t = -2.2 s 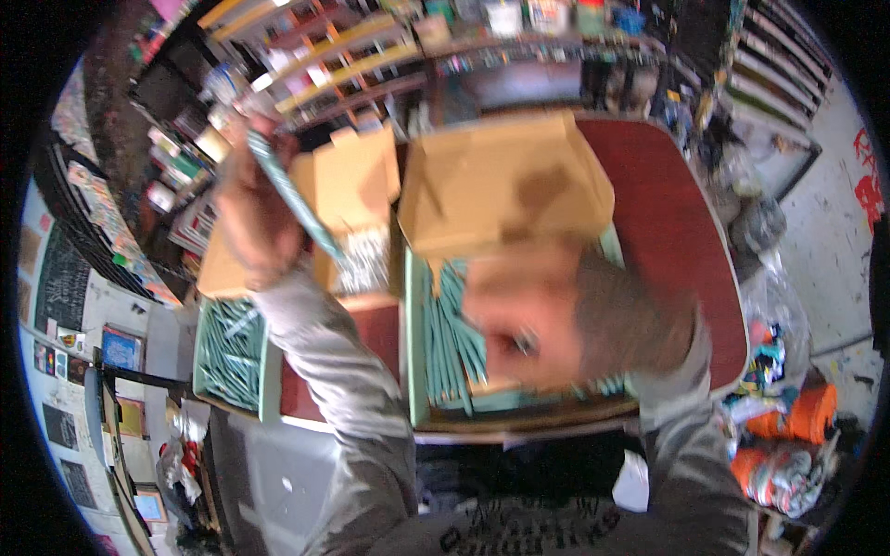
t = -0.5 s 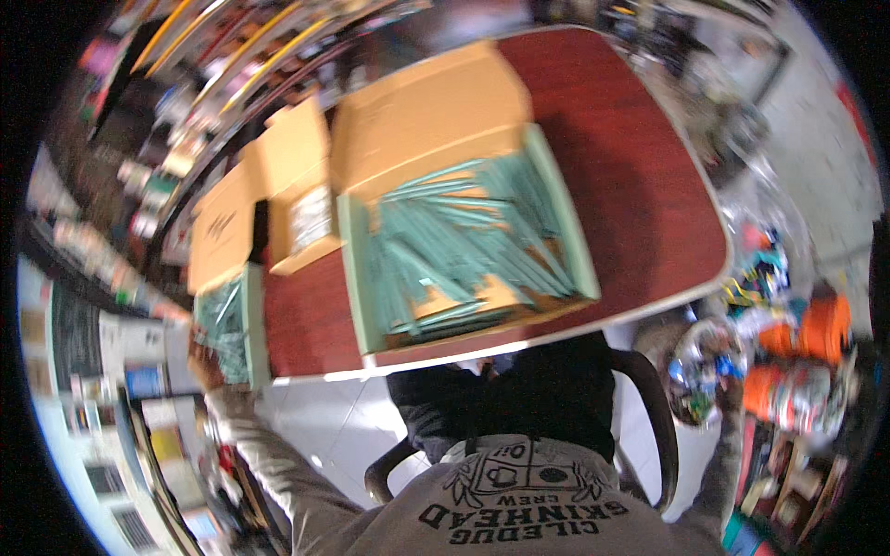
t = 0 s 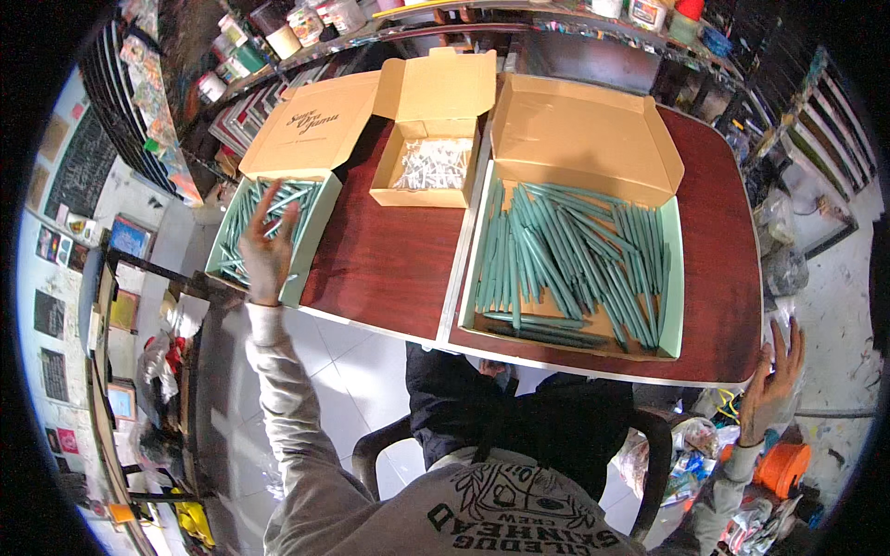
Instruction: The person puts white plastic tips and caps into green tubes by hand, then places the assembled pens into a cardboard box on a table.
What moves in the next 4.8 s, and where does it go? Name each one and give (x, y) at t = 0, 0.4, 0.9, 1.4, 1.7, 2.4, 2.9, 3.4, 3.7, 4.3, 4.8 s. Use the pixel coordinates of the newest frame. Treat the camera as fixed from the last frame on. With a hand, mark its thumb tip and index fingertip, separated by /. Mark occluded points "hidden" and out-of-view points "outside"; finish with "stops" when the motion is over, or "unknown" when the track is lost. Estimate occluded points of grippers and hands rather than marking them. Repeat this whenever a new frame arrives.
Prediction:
white plastic pen clip in clear wrapper: hidden hidden hidden hidden hidden hidden hidden (406, 135) (411, 138) (421, 124) (474, 117)
left hand: (295, 207)/(278, 186) (388, 336)/(381, 306) (270, 279)/(265, 271) (431, 418)/(422, 382) (457, 402)/(433, 370) (440, 362)/(405, 337) (400, 371)/(410, 342) (391, 142)/(384, 138) (404, 134)/(401, 140) (409, 124)/(411, 124) (466, 145)/(478, 163)
right hand: (770, 347)/(781, 322) (578, 461)/(575, 431) (578, 408)/(601, 377) (578, 425)/(597, 381) (565, 408)/(588, 379) (435, 175)/(426, 160) (426, 172)/(429, 165) (408, 135)/(408, 140) (425, 141)/(419, 142) (430, 99)/(426, 105) (493, 80)/(485, 91)

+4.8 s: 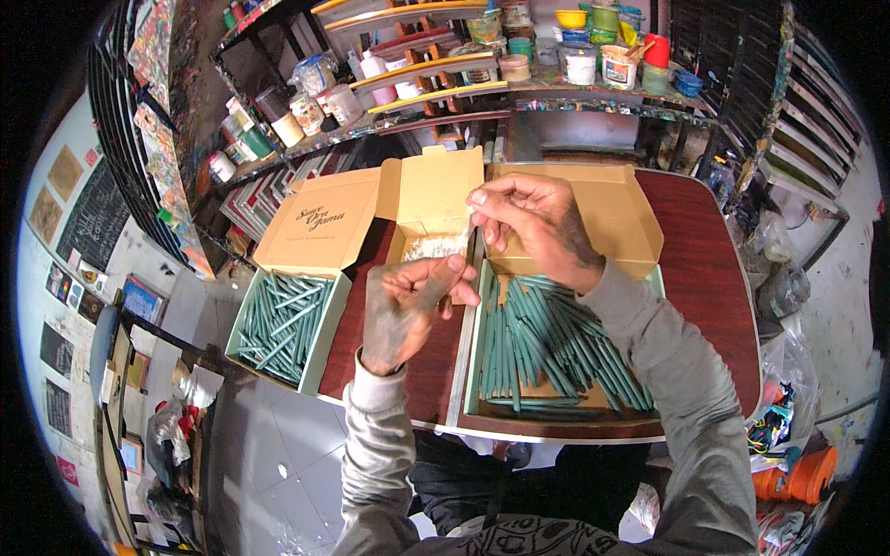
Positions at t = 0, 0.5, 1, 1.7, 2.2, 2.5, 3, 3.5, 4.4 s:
white plastic pen clip in clear wrapper: (466, 234) (540, 215) (589, 219) (627, 213) (638, 163) (626, 161) (623, 178) (598, 198) (609, 208)
left hand: (461, 261)/(473, 274) (525, 266)/(535, 268) (564, 182)/(577, 200) (634, 194)/(625, 175) (611, 179)/(617, 163) (604, 191)/(614, 175) (618, 193)/(616, 152) (585, 190)/(586, 186) (593, 211)/(594, 199)
right hand: (480, 198)/(474, 207) (584, 192)/(556, 187) (636, 195)/(617, 191) (660, 185)/(648, 162) (653, 174)/(656, 147) (646, 177)/(633, 159) (645, 179)/(638, 164) (642, 190)/(612, 179) (622, 217)/(619, 199)

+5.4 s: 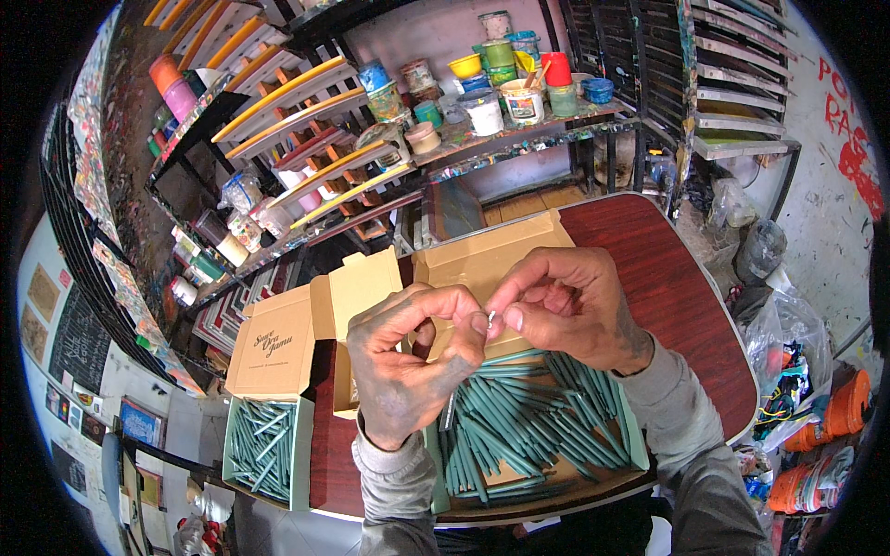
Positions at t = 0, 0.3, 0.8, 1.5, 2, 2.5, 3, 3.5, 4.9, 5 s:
white plastic pen clip in clear wrapper: (488, 321) (493, 322) (488, 323) (495, 325) (494, 324) (499, 329) (491, 324) (475, 301) (493, 301) (493, 300)
left hand: (470, 325)/(471, 317) (474, 326)/(475, 318) (472, 326)/(470, 320) (479, 327)/(477, 319) (475, 328)/(475, 319) (478, 332)/(476, 319) (472, 329)/(471, 318) (463, 313)/(452, 301) (483, 314)/(471, 297) (481, 313)/(470, 297)
right hand: (513, 321)/(496, 305) (509, 326)/(500, 306) (512, 323)/(496, 308) (508, 336)/(504, 312) (515, 325)/(501, 311) (511, 336)/(505, 314) (517, 323)/(498, 312) (506, 310)/(511, 279) (511, 303)/(511, 283) (513, 301)/(513, 281)

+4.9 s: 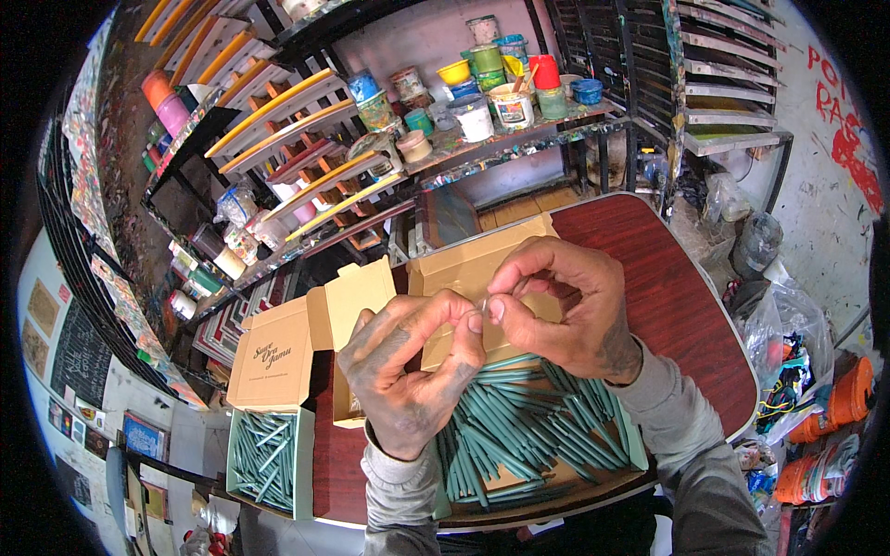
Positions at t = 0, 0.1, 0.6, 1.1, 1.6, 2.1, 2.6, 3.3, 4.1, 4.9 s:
white plastic pen clip in clear wrapper: (481, 309) (481, 308) (475, 314) (487, 315) (482, 317) (491, 320) (474, 305) (486, 310) (486, 368) (503, 323)
left hand: (472, 322)/(460, 306) (470, 321)/(458, 305) (458, 317)/(450, 308) (473, 324)/(460, 313) (471, 322)/(459, 312) (475, 325)/(463, 314) (464, 318)/(447, 305) (474, 325)/(460, 312) (480, 325)/(470, 288) (492, 326)/(486, 315)
right hand: (500, 311)/(499, 291) (502, 308)/(500, 288) (503, 308)/(479, 300) (500, 324)/(492, 304) (502, 328)/(490, 307) (504, 324)/(495, 302) (501, 315)/(500, 292) (499, 314)/(501, 292) (501, 321)/(506, 305) (525, 294)/(528, 268)

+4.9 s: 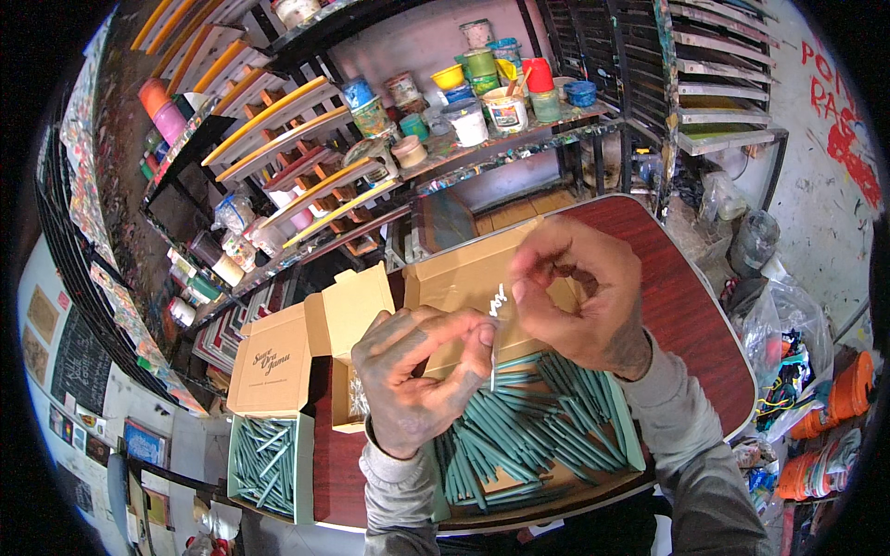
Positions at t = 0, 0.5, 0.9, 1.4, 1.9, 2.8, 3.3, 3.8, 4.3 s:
white plastic pen clip in clear wrapper: (495, 328) (477, 299) (481, 286) (487, 270) (493, 253) (463, 342) (448, 366) (455, 490) (432, 497)
green pen tube: hidden hidden hidden (547, 390) (422, 363) (422, 427) (413, 422) (425, 488) (422, 488)
left hand: (484, 331)/(478, 320) (465, 312)/(461, 297) (495, 344)/(497, 329) (529, 394)/(534, 380) (401, 370)/(405, 353) (412, 436)/(427, 411) (359, 445)/(361, 408) (365, 485)/(384, 454) (382, 490)/(407, 468)
right hand: (517, 299)/(518, 273) (488, 306)/(480, 289) (530, 251)/(530, 240) (562, 216)/(564, 207) (493, 264)/(491, 255) (469, 376)/(471, 352) (459, 386)/(450, 376) (445, 493)/(436, 477) (434, 502)/(427, 494)

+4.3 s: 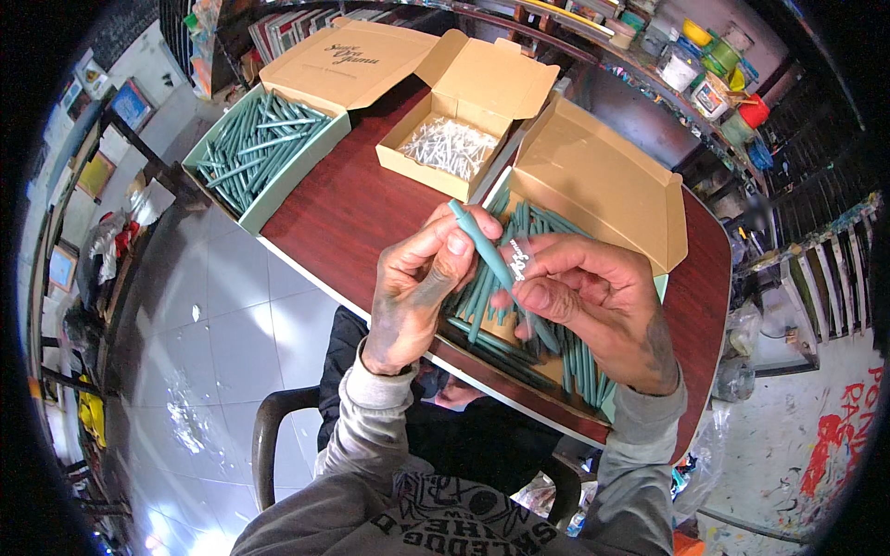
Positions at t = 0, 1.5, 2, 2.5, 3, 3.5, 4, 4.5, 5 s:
white plastic pen clip in clear wrapper: (527, 289) (516, 298) (516, 299) (519, 303) (520, 304) (520, 304) (517, 308) (517, 337) (506, 314)
left hand: (459, 237)/(495, 236) (491, 253)/(501, 247) (487, 247)/(500, 237) (492, 250)/(504, 241) (492, 252)/(503, 240) (498, 248)/(505, 239) (506, 260)/(512, 228) (503, 265)/(501, 242) (485, 224)/(495, 223)
right hand: (532, 297)/(516, 282) (515, 304)/(515, 301) (515, 295)/(512, 299) (518, 297)/(518, 307) (517, 297)/(520, 307) (512, 297)/(513, 303) (517, 296)/(511, 298) (511, 306)/(510, 304) (505, 309)/(505, 304)

